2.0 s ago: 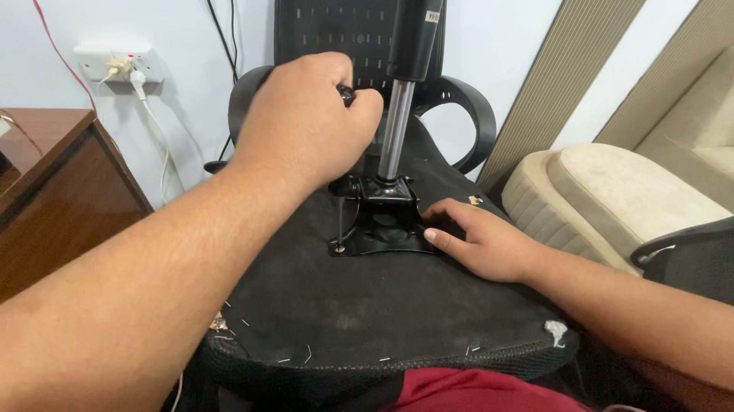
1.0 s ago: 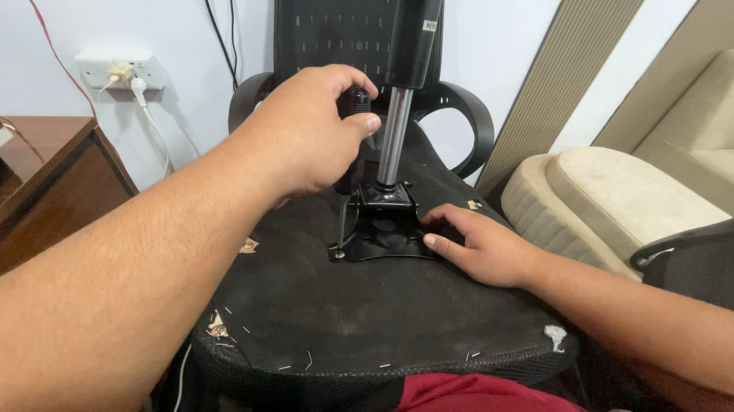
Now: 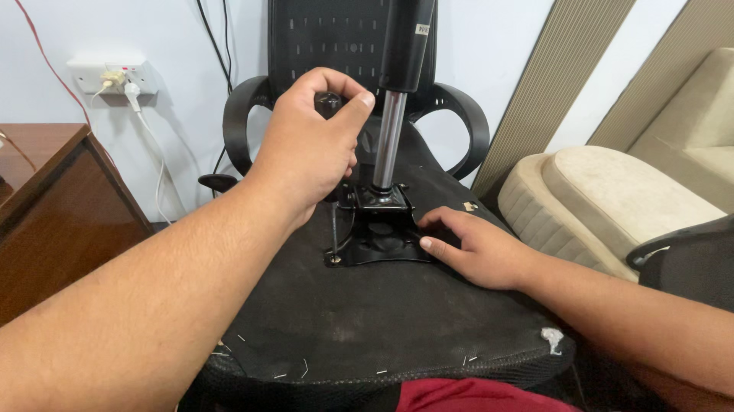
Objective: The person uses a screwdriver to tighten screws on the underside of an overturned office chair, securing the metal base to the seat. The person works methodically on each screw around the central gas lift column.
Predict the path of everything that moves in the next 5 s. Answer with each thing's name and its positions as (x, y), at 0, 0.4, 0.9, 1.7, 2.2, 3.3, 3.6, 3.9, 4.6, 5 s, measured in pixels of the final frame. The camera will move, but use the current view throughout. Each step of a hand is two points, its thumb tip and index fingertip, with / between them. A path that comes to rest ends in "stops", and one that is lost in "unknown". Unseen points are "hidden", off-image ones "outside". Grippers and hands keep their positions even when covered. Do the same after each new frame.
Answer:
black-handled screwdriver: (331, 192) (326, 203) (346, 181) (337, 198) (340, 178) (344, 198) (339, 175) (322, 189) (344, 187) (329, 185)
left hand: (369, 98)/(365, 104) (348, 82)/(329, 106) (370, 111)/(359, 109) (356, 78)/(354, 84) (373, 118)/(352, 130) (361, 92)/(373, 101) (369, 116)/(340, 122) (342, 91)/(330, 95) (372, 87)/(384, 91) (344, 120)/(316, 127)

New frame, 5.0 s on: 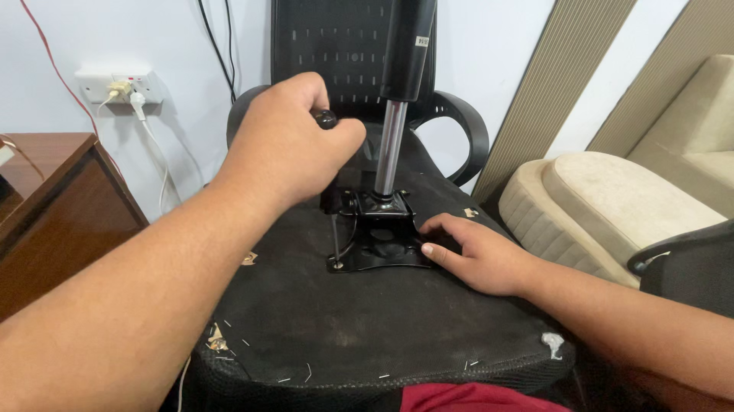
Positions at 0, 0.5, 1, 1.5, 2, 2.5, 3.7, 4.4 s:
black-handled screwdriver: (330, 192) (337, 214) (328, 187) (334, 195) (341, 187) (336, 195) (340, 183) (339, 201)
left hand: (345, 129)/(318, 136) (362, 110)/(341, 92) (351, 139)/(323, 137) (377, 94)/(378, 99) (352, 122)/(369, 118) (362, 108)/(344, 120) (383, 110)/(357, 104) (385, 98)/(361, 93)

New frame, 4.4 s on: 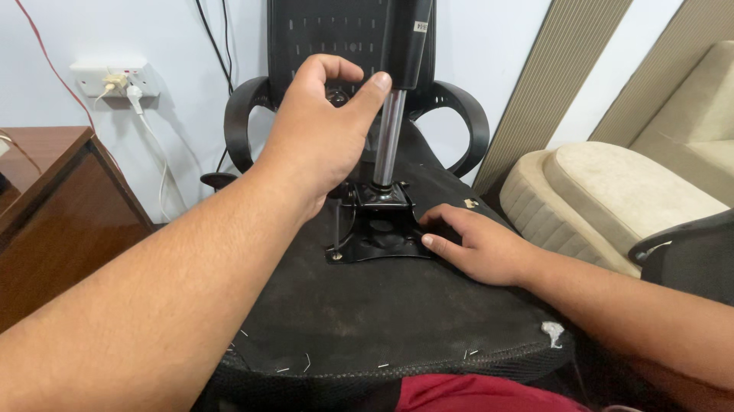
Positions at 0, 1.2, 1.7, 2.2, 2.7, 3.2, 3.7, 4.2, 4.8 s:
black-handled screwdriver: (336, 191) (345, 171) (324, 183) (339, 212) (341, 177) (332, 186) (335, 172) (338, 175) (352, 178)
left hand: (382, 84)/(358, 80) (366, 77)/(391, 105) (345, 99)/(337, 102) (371, 92)/(358, 77) (381, 115)/(342, 110) (379, 87)/(376, 88) (357, 120)/(354, 96) (371, 134)/(322, 107) (373, 83)/(392, 91)

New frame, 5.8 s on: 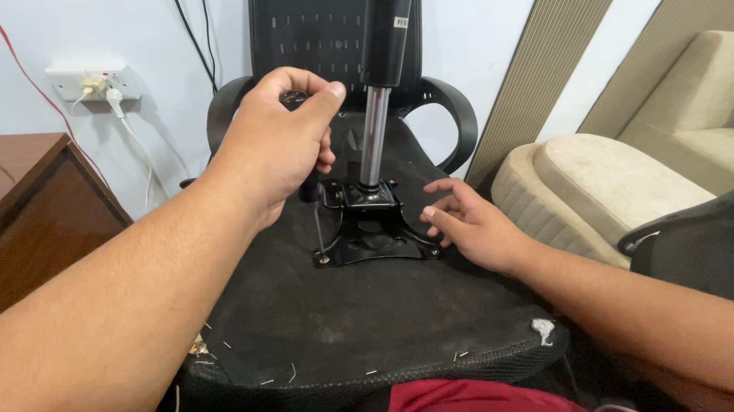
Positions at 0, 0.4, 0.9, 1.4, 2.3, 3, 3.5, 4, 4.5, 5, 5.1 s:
black-handled screwdriver: (309, 183) (323, 173) (307, 186) (332, 184) (319, 172) (315, 174) (312, 184) (323, 175) (329, 181) (321, 189) (318, 188)
left hand: (337, 94)/(333, 101) (347, 104)/(358, 109) (323, 103)/(330, 90) (356, 110)/(342, 97) (329, 80)/(343, 84) (341, 119)/(294, 115) (344, 84)/(342, 92) (340, 121)/(337, 103) (364, 123)/(343, 89) (367, 95)/(366, 93) (355, 94)/(348, 97)

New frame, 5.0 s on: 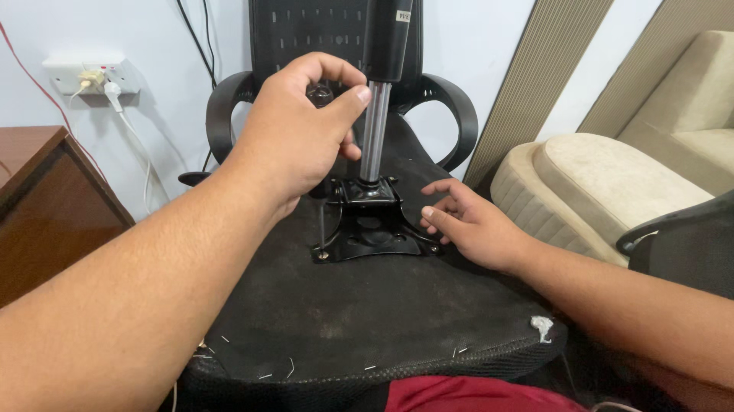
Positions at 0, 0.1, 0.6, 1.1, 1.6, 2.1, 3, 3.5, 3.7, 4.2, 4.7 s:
black-handled screwdriver: (320, 185) (317, 185) (328, 171) (317, 184) (322, 169) (314, 182) (315, 174) (314, 169) (305, 174) (319, 167) (314, 177)
left hand: (368, 91)/(366, 89) (355, 90)/(348, 93) (369, 115)/(348, 88) (364, 99)/(356, 99) (351, 102)/(339, 102) (348, 96)/(338, 92) (352, 86)/(345, 88) (335, 116)/(299, 111) (330, 87)/(327, 82) (343, 86)/(364, 83) (346, 102)/(350, 98)

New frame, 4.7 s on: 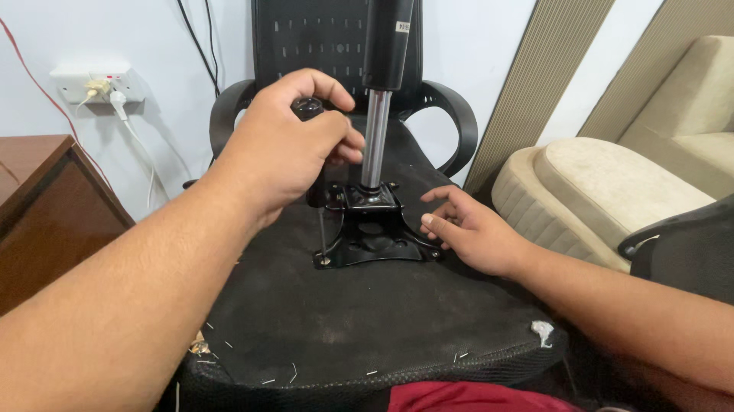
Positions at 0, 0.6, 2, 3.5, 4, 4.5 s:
black-handled screwdriver: (317, 185) (320, 175) (318, 182) (323, 198) (333, 194) (320, 190)
left hand: (347, 113)/(351, 109) (336, 100)/(345, 112) (332, 122)/(332, 110) (357, 117)/(340, 101) (345, 119)/(363, 93) (349, 126)/(327, 115)

